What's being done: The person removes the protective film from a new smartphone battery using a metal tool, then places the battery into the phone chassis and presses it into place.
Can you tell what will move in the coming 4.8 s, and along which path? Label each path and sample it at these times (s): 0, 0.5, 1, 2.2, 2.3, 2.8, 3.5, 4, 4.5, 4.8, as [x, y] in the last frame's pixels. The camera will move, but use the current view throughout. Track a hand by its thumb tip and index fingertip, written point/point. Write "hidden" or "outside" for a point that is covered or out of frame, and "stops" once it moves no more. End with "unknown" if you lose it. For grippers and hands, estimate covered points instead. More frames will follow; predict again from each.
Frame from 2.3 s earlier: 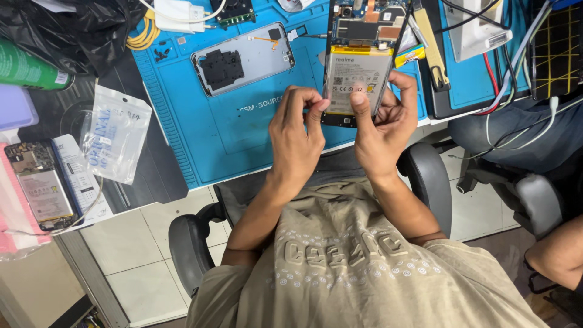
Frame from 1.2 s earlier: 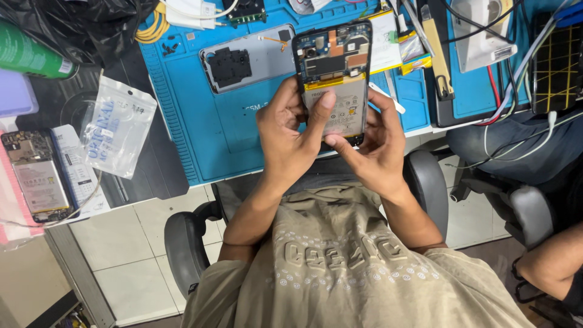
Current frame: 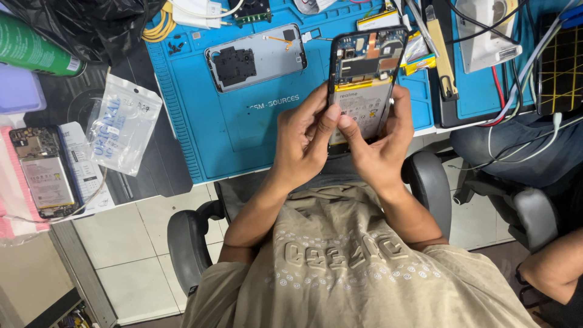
opened smartphone with exposed battery: [363, 89] [357, 103] [373, 103] [374, 88] [368, 84] [338, 101] [340, 102] [355, 95] [338, 98] [301, 89]
left hand: [337, 107]/[339, 78] [328, 121]/[332, 99] [343, 132]/[343, 107] [345, 115]/[346, 92] [338, 114]/[337, 91] [321, 108]/[319, 78] [323, 112]/[321, 84] [332, 112]/[331, 78] [316, 106]/[313, 76] [286, 91]/[280, 65]
right hand: [338, 117]/[372, 90] [375, 101]/[403, 87] [379, 102]/[395, 93] [380, 87]/[390, 75] [378, 91]/[385, 82] [368, 105]/[374, 97] [364, 104]/[362, 96] [376, 93]/[374, 90] [388, 82]/[390, 86] [367, 54]/[359, 49]

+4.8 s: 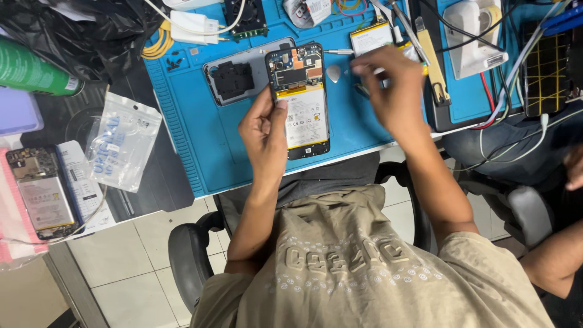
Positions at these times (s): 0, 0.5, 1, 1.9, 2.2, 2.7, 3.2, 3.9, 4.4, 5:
opened smartphone with exposed battery: [300, 100] [308, 102] [314, 98] [323, 110] [327, 111] [329, 113] [331, 114] [333, 121] [335, 122] [334, 130]
left hand: [285, 102]/[278, 78] [293, 113]/[282, 85] [305, 117]/[294, 89] [316, 122]/[302, 111] [318, 124]/[305, 115] [323, 128]/[310, 119] [324, 127]/[311, 117] [321, 124]/[315, 114] [324, 126]/[318, 117] [323, 128]/[316, 116]
right hand: [363, 65]/[355, 60] [339, 91]/[345, 84] [333, 93]/[331, 87] [352, 109]/[338, 106] [348, 113]/[342, 106] [344, 113]/[344, 103] [351, 111]/[346, 100] [352, 111]/[352, 107] [349, 117]/[350, 113] [360, 120]/[357, 120]

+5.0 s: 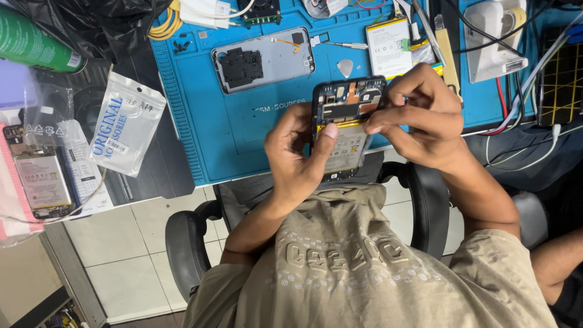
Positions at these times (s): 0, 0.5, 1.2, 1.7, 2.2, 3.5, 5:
opened smartphone with exposed battery: [345, 128] [342, 137] [337, 134] [306, 117] [309, 120] [328, 141] [325, 139]
left hand: [334, 125]/[327, 112] [358, 130]/[351, 114] [347, 123]/[339, 114] [310, 101]/[305, 93] [316, 100]/[312, 94] [331, 140]/[329, 126] [348, 135]/[334, 126]
right hand: [372, 119]/[370, 119] [367, 129]/[371, 125] [385, 110]/[383, 114] [401, 77]/[410, 71] [367, 62]/[357, 57] [346, 141]/[360, 114] [354, 138]/[363, 116]

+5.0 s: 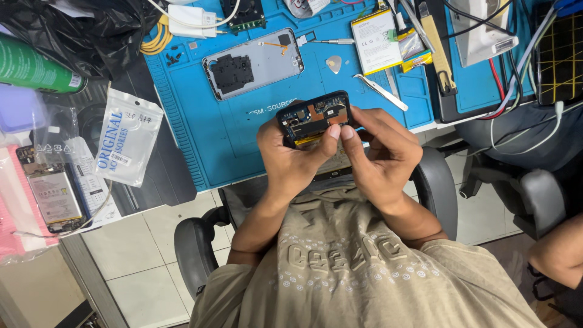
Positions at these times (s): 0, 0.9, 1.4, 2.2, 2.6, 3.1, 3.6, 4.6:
opened smartphone with exposed battery: [317, 132] [316, 126] [315, 131] [308, 118] [283, 113] [273, 102] [271, 96] [262, 93]
left hand: [339, 127]/[324, 120] [332, 123]/[318, 109] [336, 127]/[323, 109] [327, 111]/[306, 95] [293, 96]/[238, 67] [281, 83]/[228, 52] [281, 78]/[236, 53] [261, 71]/[213, 45]
right hand: [345, 129]/[352, 107] [343, 121]/[348, 96] [342, 125]/[348, 104] [335, 112]/[336, 87] [322, 106]/[316, 83] [309, 96]/[304, 78] [298, 93]/[302, 79] [305, 111]/[297, 101]

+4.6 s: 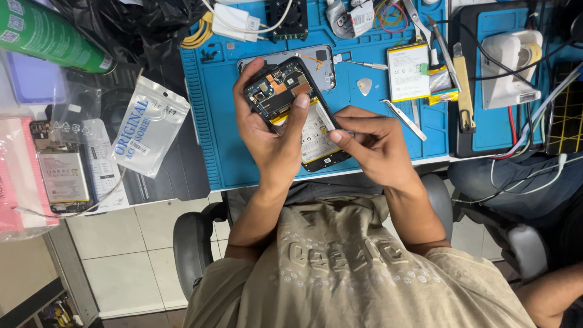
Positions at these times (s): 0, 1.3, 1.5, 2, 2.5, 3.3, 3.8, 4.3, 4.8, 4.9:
opened smartphone with exposed battery: [297, 114] [229, 103] [228, 100] [261, 81] [384, 98] [430, 117] [421, 110] stops
white tape dispenser: [512, 69] [512, 69] [512, 69] [512, 69] [512, 69] [512, 69] [512, 86] [519, 90] [513, 77] [513, 77]
left hand: [304, 97]/[260, 64] [222, 133]/[199, 92] [227, 124]/[212, 94] [274, 121]/[236, 79] [379, 126]/[372, 85] [412, 133]/[418, 95] [407, 126]/[410, 90] [409, 124]/[413, 90] stops
right hand: [333, 135]/[326, 124] [276, 118]/[271, 103] [257, 167]/[263, 122] [281, 125]/[303, 92] [515, 126]/[524, 119] [518, 95]/[516, 96] [523, 127]/[518, 130] [512, 120]/[505, 124] [533, 116]/[517, 114] [533, 110]/[513, 118]

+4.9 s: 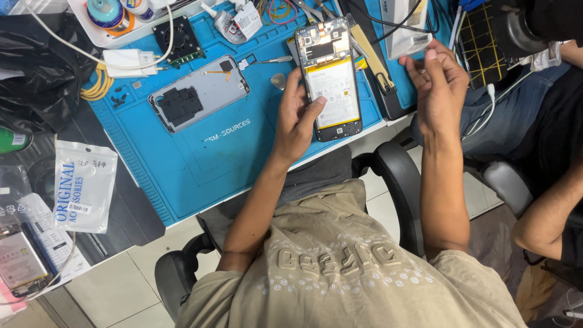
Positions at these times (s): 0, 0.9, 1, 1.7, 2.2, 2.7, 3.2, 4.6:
opened smartphone with exposed battery: [329, 80] [316, 85] [304, 91] [277, 100] [275, 100] [273, 102] [263, 106] [260, 110]
left hand: [325, 97]/[316, 62] [319, 102]/[303, 72] [315, 106]/[292, 81] [285, 101]/[260, 83] [288, 97]/[259, 77] [286, 95]/[259, 77] [278, 96]/[251, 86] [269, 102]/[246, 87]
right hand: [434, 45]/[420, 59] [410, 62]/[412, 71] [390, 85]/[395, 89] [311, 120]/[313, 117] [309, 120]/[311, 116] [307, 122]/[307, 119] [307, 127]/[317, 103] [296, 131]/[310, 114]

